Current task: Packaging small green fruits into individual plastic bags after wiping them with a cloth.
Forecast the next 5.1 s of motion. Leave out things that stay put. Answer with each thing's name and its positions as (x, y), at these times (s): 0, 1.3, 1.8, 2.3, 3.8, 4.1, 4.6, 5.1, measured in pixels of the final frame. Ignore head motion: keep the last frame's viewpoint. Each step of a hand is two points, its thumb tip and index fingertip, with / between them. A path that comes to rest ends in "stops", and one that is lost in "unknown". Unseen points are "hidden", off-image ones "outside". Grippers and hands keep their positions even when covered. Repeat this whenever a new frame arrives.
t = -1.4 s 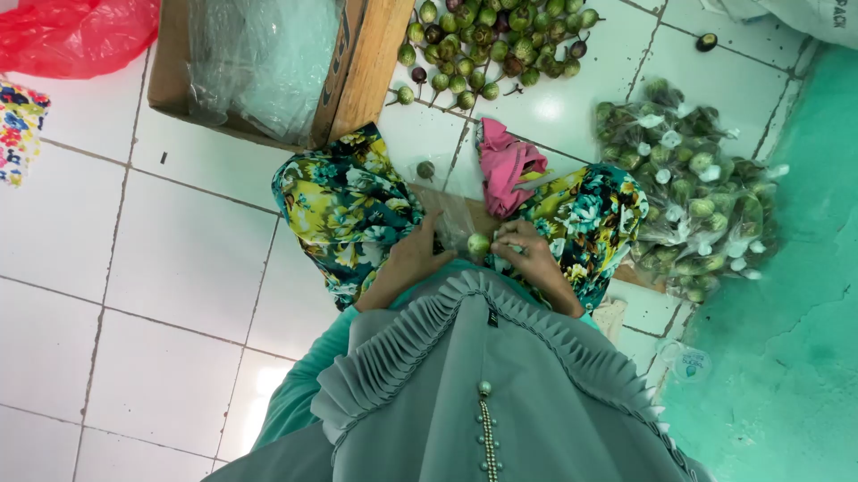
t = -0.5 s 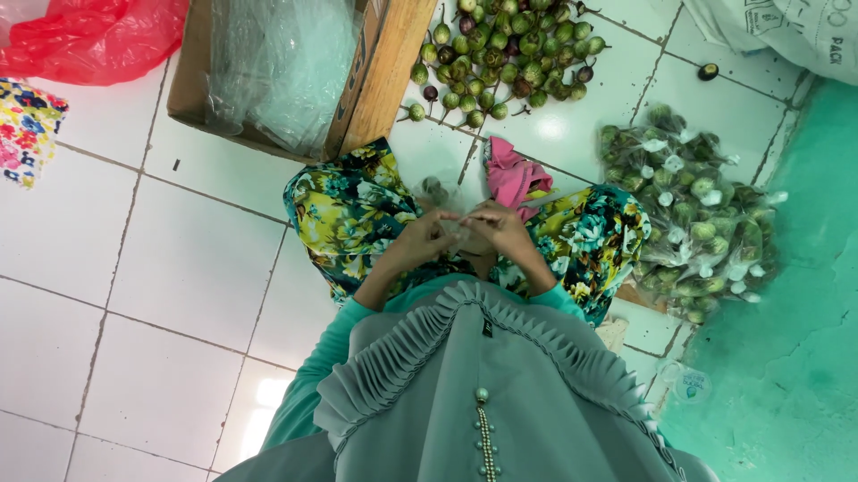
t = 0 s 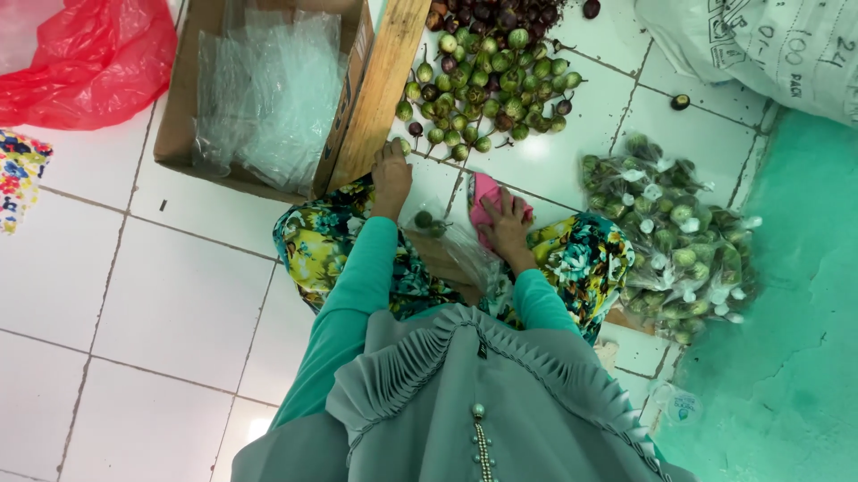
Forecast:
pink cloth: (493, 206) (538, 214) (551, 227) (535, 233) (503, 249) stops
small clear bag with green fruits: (446, 241) (446, 241) (446, 241) (446, 241) (456, 244) (446, 235) (414, 232) (411, 294)
small green fruit: (402, 146) (510, 207) (515, 210) (521, 211) hidden hidden hidden hidden
left hand: (409, 166)/(396, 139) (498, 208)/(499, 208) (515, 216)/(517, 200) (521, 219)/(520, 209) (481, 281)/(463, 292) (462, 252)/(439, 262) (425, 202)/(422, 220) (433, 265)/(451, 217)
right hand: (480, 228)/(481, 201) (514, 234)/(538, 191) (566, 204)/(569, 198) (526, 209)/(534, 194) (487, 274)/(493, 275) (468, 233)/(470, 232) (435, 227)/(447, 221) (465, 218)/(468, 214)

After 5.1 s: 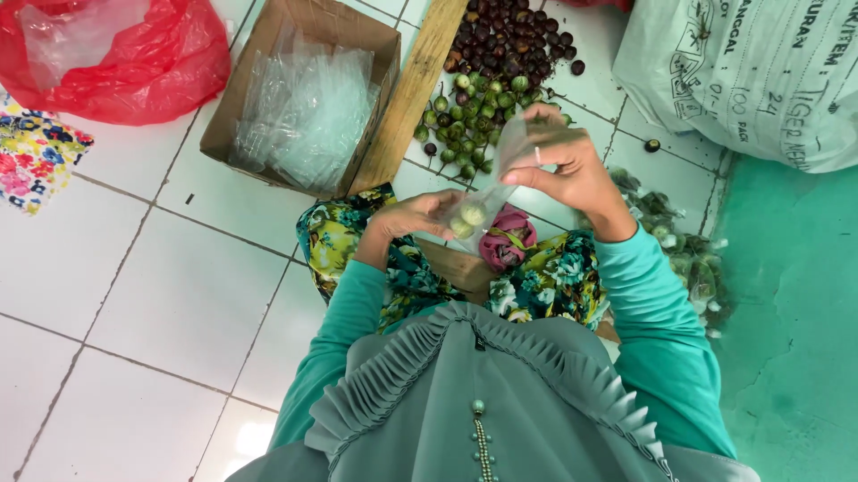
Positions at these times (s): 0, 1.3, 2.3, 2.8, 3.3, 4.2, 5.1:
small clear bag with green fruits: (480, 204) (504, 221) (539, 211) (524, 199) (543, 209) (558, 211) (558, 208)
left hand: (461, 242)/(475, 205) (495, 270)/(495, 263) (484, 273)/(466, 277) (487, 249)/(466, 263) (488, 245)/(480, 265) (487, 249)/(480, 265) (486, 242)/(484, 265)
right hand: (504, 180)/(507, 177) (476, 214)/(478, 202) (507, 186)/(500, 180) (486, 206)/(487, 206) (485, 232)/(486, 229) (507, 211)/(511, 214) (509, 216)/(509, 207)

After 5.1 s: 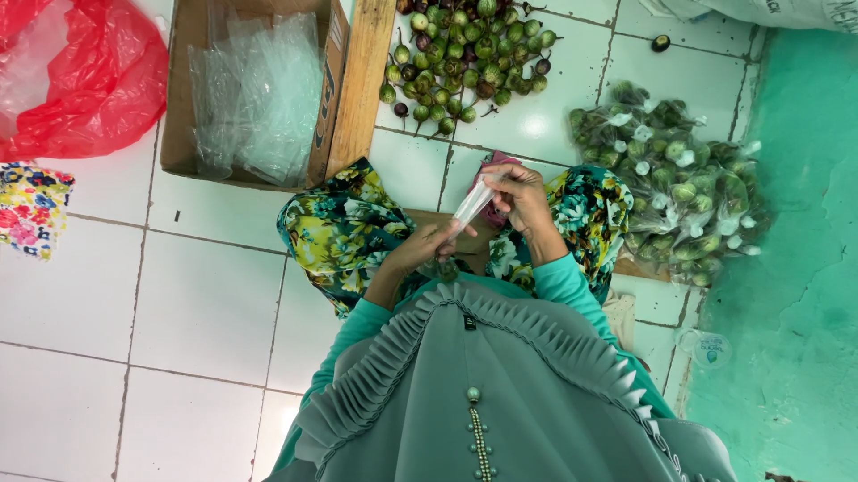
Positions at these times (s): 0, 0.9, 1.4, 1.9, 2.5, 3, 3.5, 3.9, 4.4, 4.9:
small clear bag with green fruits: (468, 212) (471, 209) (467, 218) (467, 215) (453, 234) (443, 222) (445, 226) (445, 225) (440, 225) (449, 223)
left hand: (458, 218)/(463, 242) (462, 228)/(463, 239) (464, 228)/(468, 225) (460, 224)/(462, 242) (447, 233)/(459, 219) (438, 204)/(445, 199) (448, 219)/(441, 213) (448, 216)/(441, 217) (441, 219)/(440, 215) (447, 218)/(447, 212)
right hand: (485, 180)/(485, 169) (487, 176)/(491, 190) (476, 203)/(476, 199) (478, 210)/(465, 191) (468, 227)/(470, 236) (448, 212)/(446, 211) (448, 214)/(447, 215) (447, 217)/(446, 209) (441, 219)/(443, 190) (450, 216)/(451, 210)

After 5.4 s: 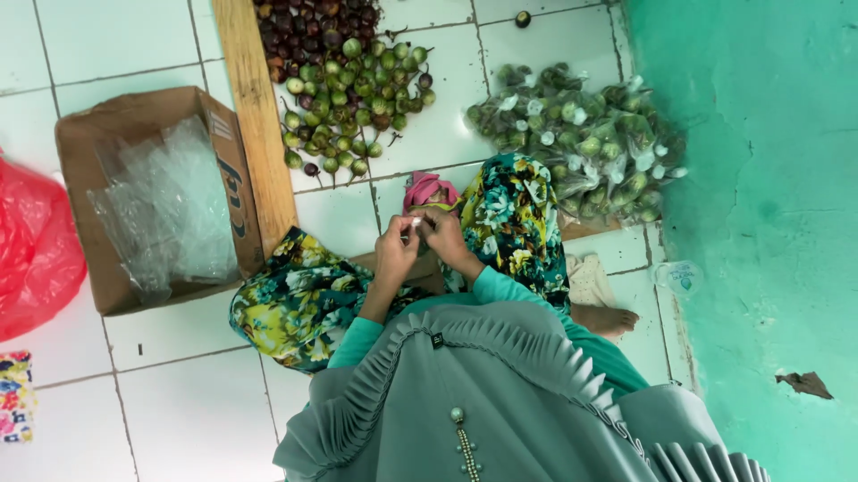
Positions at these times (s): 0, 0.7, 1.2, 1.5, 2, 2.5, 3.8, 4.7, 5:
pink cloth: (429, 193) (429, 193) (429, 193) (434, 205) (423, 224) (410, 216) (410, 216) (407, 215) (411, 205)
small clear bag with green fruits: (417, 228) (498, 131) (495, 140) (488, 139) stops
small clear plastic bag: hidden hidden hidden hidden hidden hidden (194, 217) (325, 234) (337, 227)
left hand: (413, 227)/(411, 219) (495, 161)/(490, 140) (491, 159)/(489, 155) (431, 204)/(422, 181) (426, 229)/(416, 214) (237, 233)/(234, 219) (195, 236)/(185, 225) (319, 252)/(310, 238) (328, 176)/(326, 167)
right hand: (416, 221)/(407, 211) (521, 128)/(512, 121) (529, 142)/(512, 133) (447, 207)/(431, 180) (427, 216)/(426, 217) (299, 196)/(288, 194) (187, 186)/(189, 162) (420, 233)/(403, 219) (420, 204)/(409, 185)

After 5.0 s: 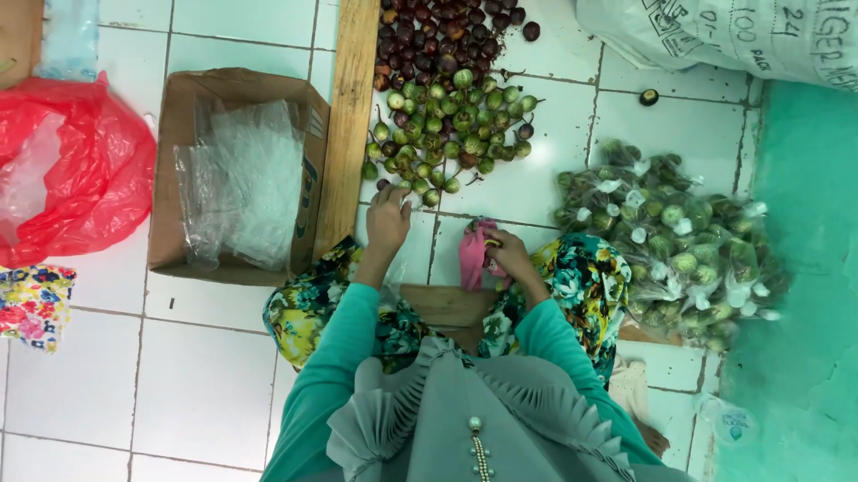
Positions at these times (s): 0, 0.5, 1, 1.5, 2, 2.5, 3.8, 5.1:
pink cloth: (477, 253) (483, 243) (501, 231) (490, 264) (530, 271) (501, 274) (501, 260) (512, 236)
small clear plastic bag: (398, 254) (398, 254) (398, 254) (398, 254) (398, 254) (398, 254) (398, 254) (377, 259)
small green fruit: hidden hidden (442, 130) (456, 224) (461, 223) (469, 237) (454, 243) (474, 226)
left hand: (407, 202)/(407, 192) (434, 152)/(431, 132) (457, 141)/(448, 122) (480, 237)/(466, 219) (462, 235)/(465, 236) (474, 242)/(473, 236) (447, 243)/(451, 252) (412, 239)/(411, 235)
right hand: (485, 253)/(479, 230) (494, 250)/(479, 229) (508, 241)/(499, 213) (494, 268)/(484, 237) (531, 256)/(531, 241) (496, 252)/(496, 250) (495, 240)/(502, 219) (489, 227)/(487, 220)

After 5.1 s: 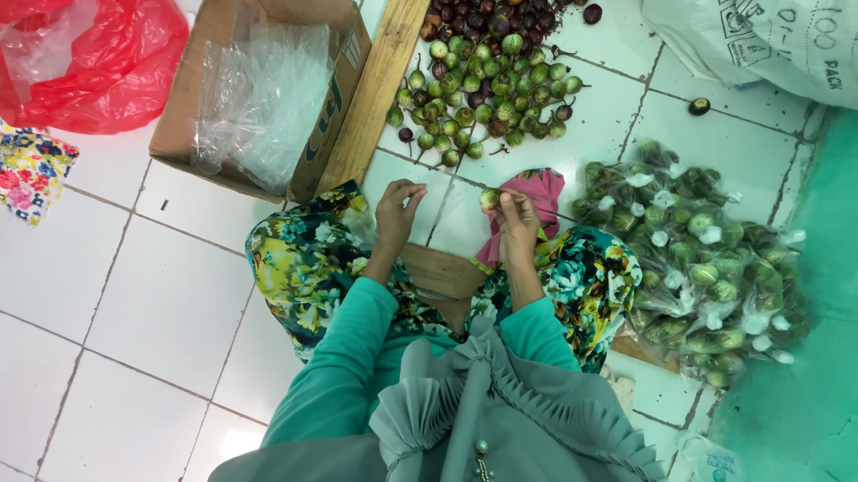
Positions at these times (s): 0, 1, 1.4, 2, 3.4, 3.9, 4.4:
pink cloth: (530, 205) (530, 205) (525, 207) (522, 205) (474, 216) (472, 217) (511, 219)
small clear plastic bag: (382, 204) (445, 223) (374, 186) (408, 155) stops
small green fruit: (489, 199) (417, 213) (386, 219) (393, 207) stops
small green fruit with stem: (450, 158) (450, 158) (450, 158) (451, 153) (457, 218) (453, 211) (449, 205)
left hand: (423, 190)/(423, 185) (422, 214)/(423, 209) (343, 183)/(334, 172) (457, 168)/(453, 151) (464, 213)/(462, 208) (469, 212)/(467, 213) (444, 193)/(442, 205)
right hand: (506, 194)/(505, 188) (504, 205)/(506, 190) (481, 238)/(493, 208) (494, 236)/(496, 208) (484, 216)/(475, 197) (485, 219)/(473, 204) (520, 209)/(534, 188)

